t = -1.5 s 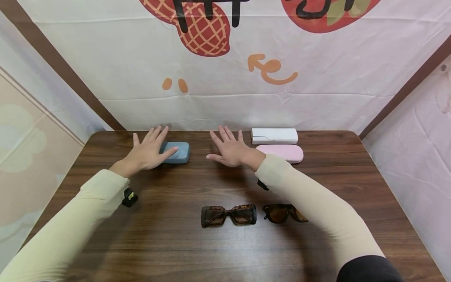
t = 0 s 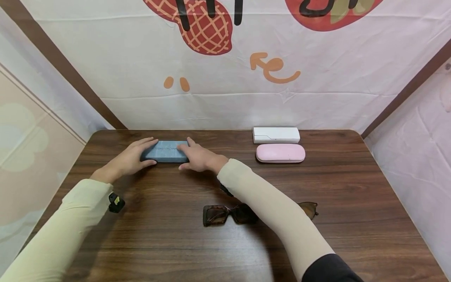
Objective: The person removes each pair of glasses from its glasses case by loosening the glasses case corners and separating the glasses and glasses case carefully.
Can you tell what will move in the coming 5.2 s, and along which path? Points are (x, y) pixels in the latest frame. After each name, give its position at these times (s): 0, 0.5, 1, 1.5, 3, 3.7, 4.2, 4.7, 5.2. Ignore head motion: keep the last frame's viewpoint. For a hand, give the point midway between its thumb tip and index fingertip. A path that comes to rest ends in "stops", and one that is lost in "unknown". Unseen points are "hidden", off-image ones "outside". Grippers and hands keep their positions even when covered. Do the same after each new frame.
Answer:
blue glasses case: (166, 151) (166, 152) (167, 152) (168, 153) (198, 157) (215, 164) (224, 168) (227, 170) (228, 171)
left hand: (149, 151) (149, 151) (150, 152) (151, 152) (179, 157) (195, 163) (205, 168) (208, 170) (208, 171)
right hand: (169, 157) (171, 157) (172, 156) (174, 155) (204, 160) (221, 167) (230, 172) (234, 174) (234, 173)

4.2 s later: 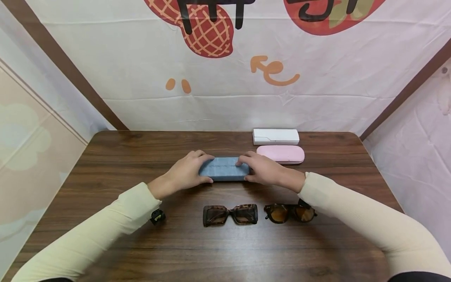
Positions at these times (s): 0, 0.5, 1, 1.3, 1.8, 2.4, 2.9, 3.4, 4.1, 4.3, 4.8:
right hand: (231, 172) (234, 174) (234, 173) (234, 171) (230, 173) (230, 172) (230, 172) (231, 168) (232, 162) stops

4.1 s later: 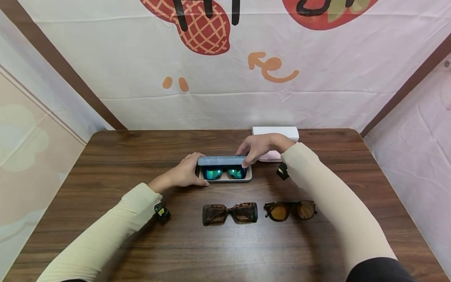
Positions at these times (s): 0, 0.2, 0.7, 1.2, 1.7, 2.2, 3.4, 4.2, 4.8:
right hand: (230, 161) (231, 157) (231, 158) (230, 159) (229, 156) (226, 149) (223, 151) (222, 163) unknown

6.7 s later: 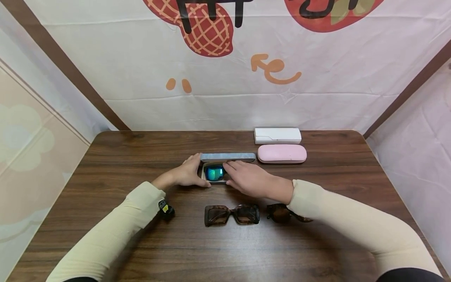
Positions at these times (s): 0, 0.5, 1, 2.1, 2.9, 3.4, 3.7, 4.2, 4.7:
green-framed sunglasses with blue mirrored lenses: (225, 172) (225, 172) (225, 173) (225, 173) (225, 173) (225, 173) (225, 174) (229, 173) (240, 174)
right hand: (215, 173) (215, 171) (216, 172) (218, 172) (217, 171) (217, 174) (217, 174) (221, 173) (231, 174)

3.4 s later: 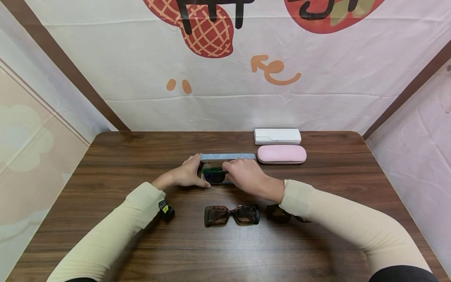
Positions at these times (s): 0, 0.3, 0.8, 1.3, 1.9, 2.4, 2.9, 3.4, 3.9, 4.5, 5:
green-framed sunglasses with blue mirrored lenses: (225, 174) (225, 174) (229, 173) (240, 175) (258, 177) (276, 179) (297, 185) (322, 192) (340, 200) (349, 208) (351, 210)
right hand: (217, 174) (217, 175) (221, 173) (231, 174) (250, 176) (268, 179) (290, 184) (314, 191) (332, 199) (342, 207) (343, 208)

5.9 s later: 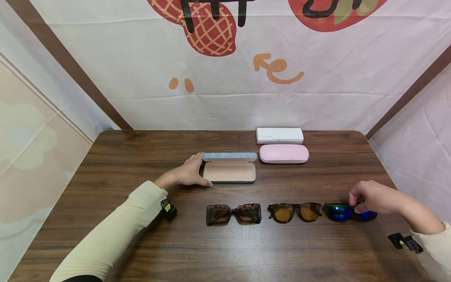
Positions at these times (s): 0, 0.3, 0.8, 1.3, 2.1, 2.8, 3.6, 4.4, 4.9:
right hand: (346, 209) (345, 209) (344, 208) (341, 202) (328, 182) unknown

